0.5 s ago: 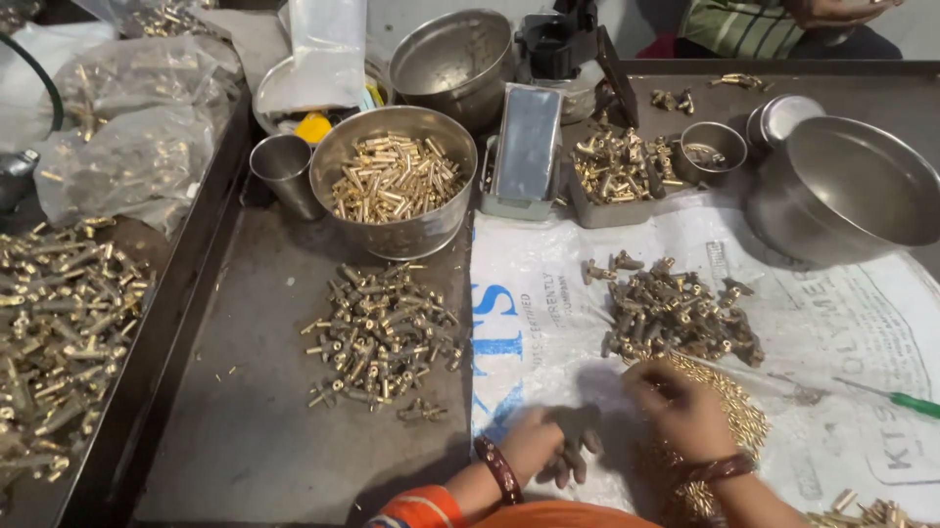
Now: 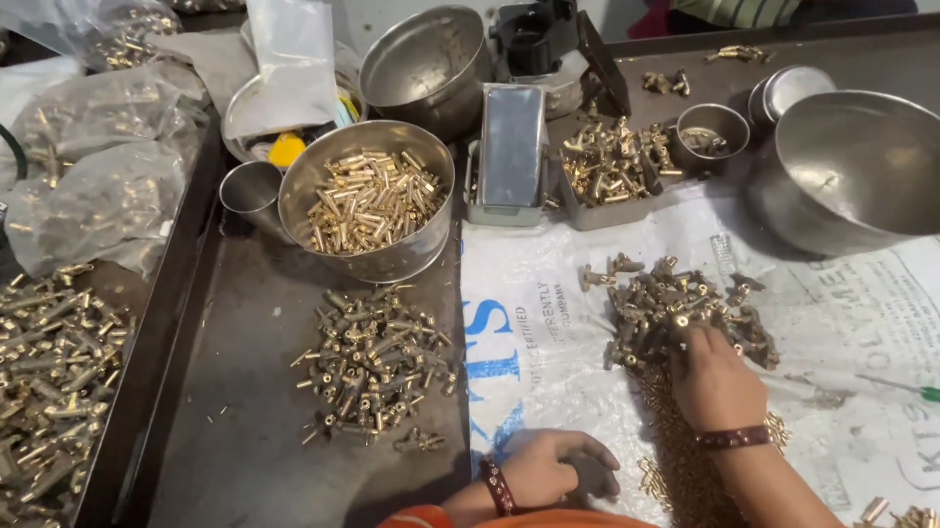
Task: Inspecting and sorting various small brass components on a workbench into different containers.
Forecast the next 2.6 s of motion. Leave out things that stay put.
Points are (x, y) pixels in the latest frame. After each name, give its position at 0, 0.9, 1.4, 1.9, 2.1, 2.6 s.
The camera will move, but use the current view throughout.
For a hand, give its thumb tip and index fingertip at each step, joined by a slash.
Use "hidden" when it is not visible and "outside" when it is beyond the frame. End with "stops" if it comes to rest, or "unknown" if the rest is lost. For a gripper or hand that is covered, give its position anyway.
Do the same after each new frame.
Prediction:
bunch of dark brass valve stems: (587, 474) (451, 401) hidden hidden hidden hidden
dark brass flanged fitting: hidden hidden (597, 488) (672, 494) (668, 485) (602, 441)
left hand: (576, 477)/(610, 466) (464, 422)/(470, 394) (593, 505)/(611, 481) (679, 519)/(686, 500) (669, 511)/(689, 496) (618, 457)/(632, 441)
right hand: (675, 346)/(689, 331) (530, 476)/(503, 457) (646, 481)/(642, 469) (701, 489)/(701, 475) (699, 491)/(704, 478) (773, 481)/(778, 469)

